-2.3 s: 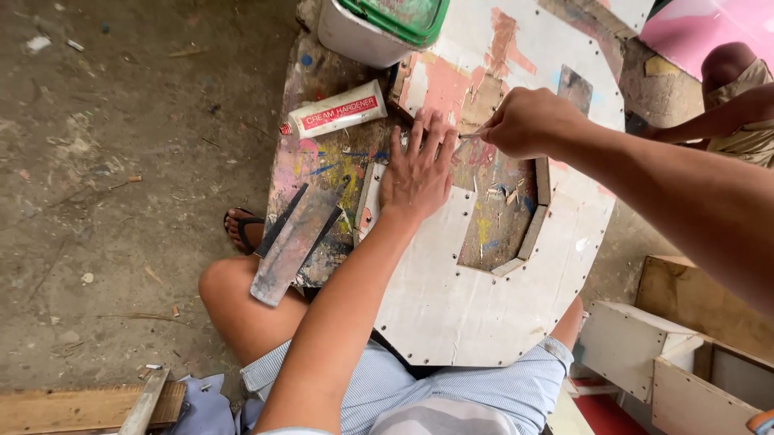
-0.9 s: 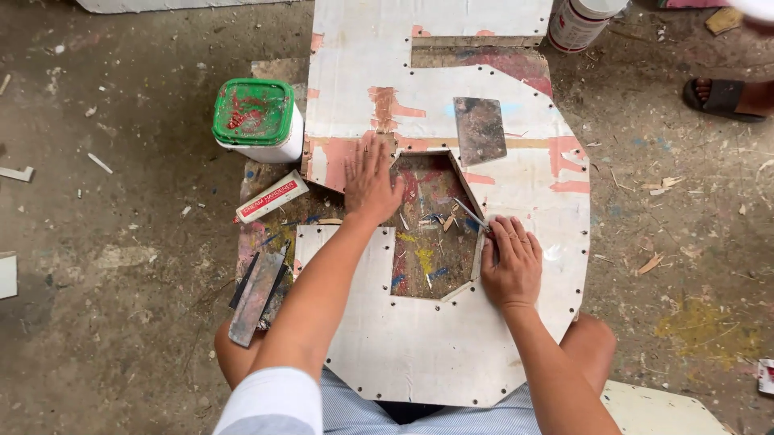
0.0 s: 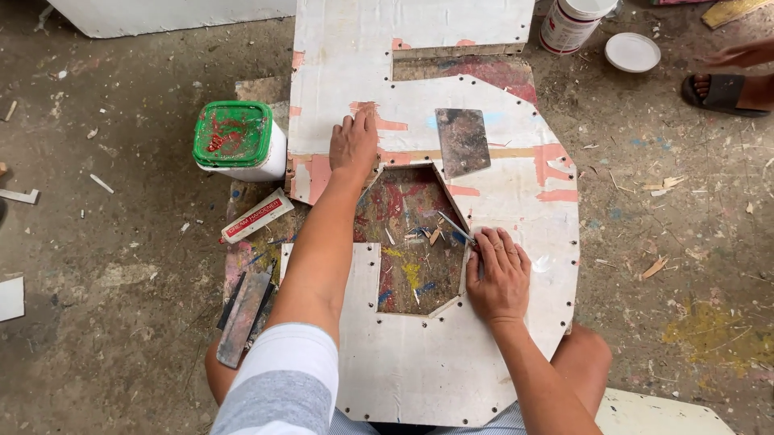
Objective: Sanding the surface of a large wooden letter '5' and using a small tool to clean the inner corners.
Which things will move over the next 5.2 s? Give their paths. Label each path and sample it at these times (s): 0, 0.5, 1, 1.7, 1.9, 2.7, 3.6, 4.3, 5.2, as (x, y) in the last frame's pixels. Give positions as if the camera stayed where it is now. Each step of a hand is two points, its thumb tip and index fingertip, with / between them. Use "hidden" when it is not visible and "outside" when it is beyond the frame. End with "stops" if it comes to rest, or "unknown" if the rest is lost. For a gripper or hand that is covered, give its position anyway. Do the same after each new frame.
red-handled screwdriver: (468, 237) (468, 238) (467, 237) (468, 237) (467, 236) (468, 239) (468, 238) (468, 237) (452, 242)
wide rectangular metal scraper: (463, 141) (463, 141) (463, 141) (463, 141) (463, 141) (463, 141) (463, 141) (462, 141) (445, 160)
left hand: (367, 135)/(368, 133) (399, 151)/(393, 154) (401, 151)/(401, 153) (401, 156)/(396, 156) (405, 152)/(403, 152) (396, 161)/(398, 161) (409, 169)/(402, 168) (477, 176)/(478, 143) (433, 182)/(442, 167)
right hand: (473, 255)/(476, 236) (473, 255)/(476, 236) (473, 254)/(476, 236) (473, 254)/(475, 236) (473, 254)/(476, 236) (473, 254)/(475, 237) (473, 254)/(475, 236) (472, 254)/(475, 235) (462, 265)/(457, 248)

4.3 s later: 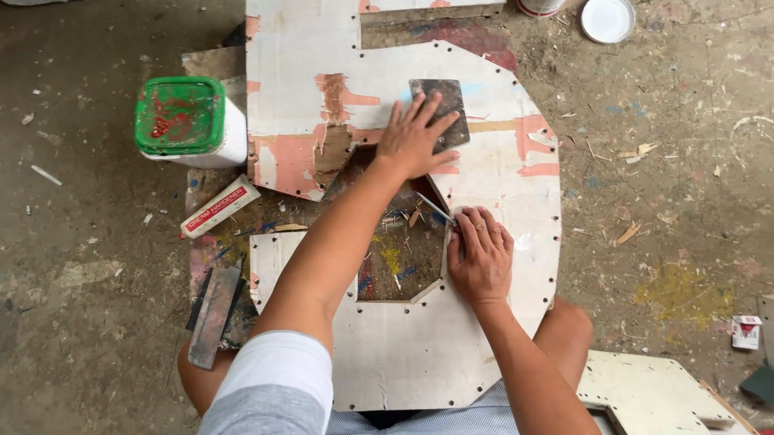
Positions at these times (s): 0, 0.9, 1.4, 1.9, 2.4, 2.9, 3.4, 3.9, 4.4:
red-handled screwdriver: (449, 219) (432, 223) (388, 221) stops
wide rectangular metal scraper: (439, 114) (421, 137) (413, 219) (501, 180) (514, 164) (627, 140) (539, 174) (555, 167) (602, 171)
left hand: (456, 152)/(455, 115) (409, 162)/(418, 144) (415, 267)/(424, 249) (355, 240)/(347, 224) stops
right hand: (454, 235)/(456, 216) (443, 247)/(437, 229) (442, 220)/(427, 206) (511, 179)/(524, 167) (517, 182)/(518, 150) (613, 162)/(629, 136) (526, 137)/(548, 146) (555, 123)/(569, 130) (590, 124)/(595, 146)

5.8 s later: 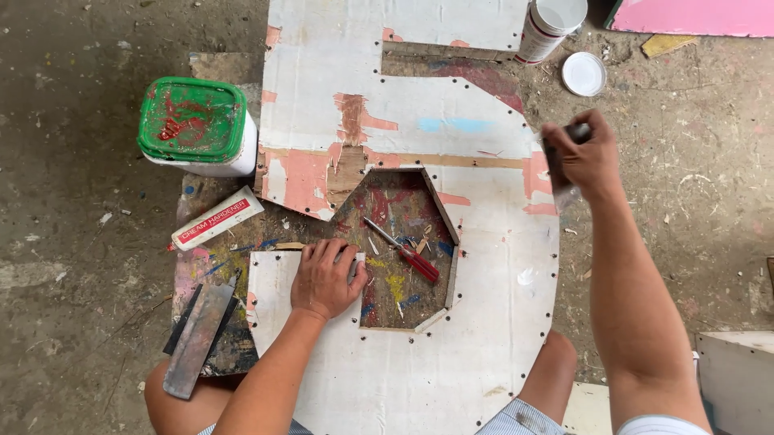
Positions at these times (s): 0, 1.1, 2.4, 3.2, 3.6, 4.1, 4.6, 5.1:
wide rectangular metal scraper: (562, 162) (511, 188) (527, 156) (510, 180) (534, 184) (512, 185) (512, 184) (551, 143)
right hand: (548, 124)/(574, 128) (499, 168)/(522, 148) (519, 158)/(515, 145) (485, 173)/(479, 161) (519, 167)/(521, 149) (490, 176)/(483, 164) (497, 169)/(489, 160) (542, 146)/(548, 127)

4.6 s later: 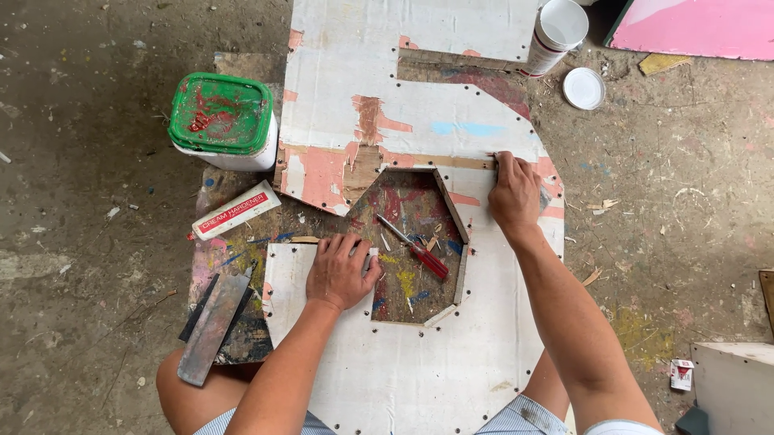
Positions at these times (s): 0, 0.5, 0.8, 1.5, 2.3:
wide rectangular metal scraper: (520, 187) (559, 150) (622, 153) (552, 144) (521, 177)
right hand: (506, 173)/(499, 164) (550, 152)/(556, 135) (620, 150)/(617, 141) (549, 143)/(554, 137) (513, 155)/(526, 148)

